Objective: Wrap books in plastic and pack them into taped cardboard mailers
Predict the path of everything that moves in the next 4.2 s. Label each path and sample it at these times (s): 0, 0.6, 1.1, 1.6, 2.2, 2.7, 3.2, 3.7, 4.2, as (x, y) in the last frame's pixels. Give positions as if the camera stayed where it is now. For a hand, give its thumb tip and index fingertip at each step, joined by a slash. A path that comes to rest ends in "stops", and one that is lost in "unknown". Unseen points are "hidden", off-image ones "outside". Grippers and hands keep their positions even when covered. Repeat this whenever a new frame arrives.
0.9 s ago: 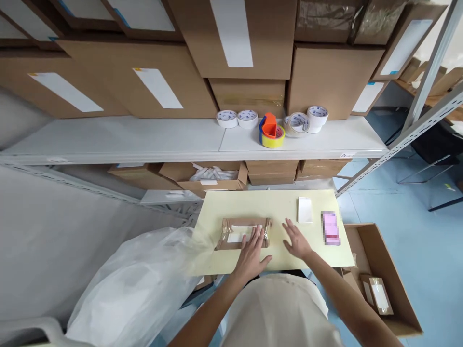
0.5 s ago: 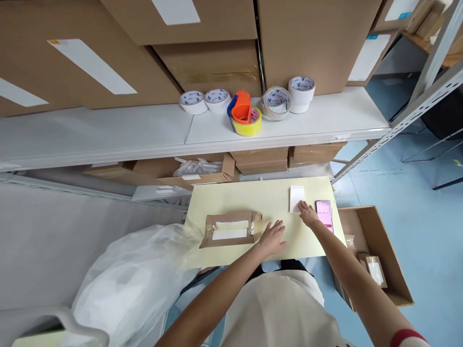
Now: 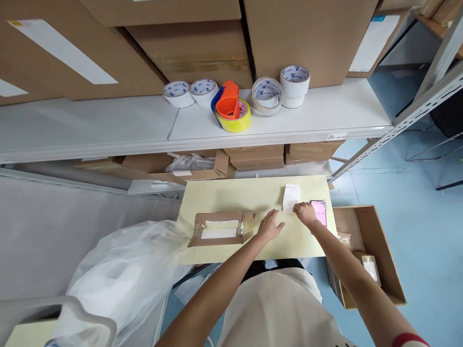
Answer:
white adhesive label: (291, 198) (273, 199) (257, 202) (251, 199) (236, 238) (171, 304) (168, 307) (190, 290) (210, 282)
left hand: (282, 223)/(280, 211) (261, 199)/(260, 195) (276, 201)/(278, 209) (246, 185)/(246, 187) (221, 266)/(227, 255) (157, 324)/(182, 300) (159, 317)/(181, 302) (186, 293)/(200, 287) (209, 289)/(218, 283)
right hand: (296, 209)/(295, 211) (286, 204)/(284, 209) (281, 208)/(279, 212) (295, 199)/(300, 189) (246, 246)/(262, 224) (179, 308)/(174, 299) (173, 308)/(172, 299) (193, 293)/(188, 285) (217, 285)/(208, 278)

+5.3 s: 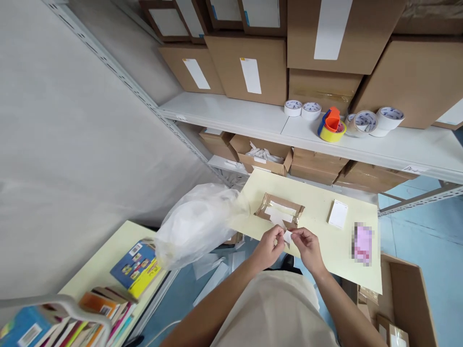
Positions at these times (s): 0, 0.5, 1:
white adhesive label: (287, 236) (266, 208) (267, 197)
label backing paper: hidden (242, 205) (217, 182)
left hand: (285, 236)/(281, 241) (234, 200)/(232, 202) (213, 176)/(210, 178)
right hand: (291, 232)/(289, 235) (283, 212)/(283, 218) (276, 211)/(278, 217)

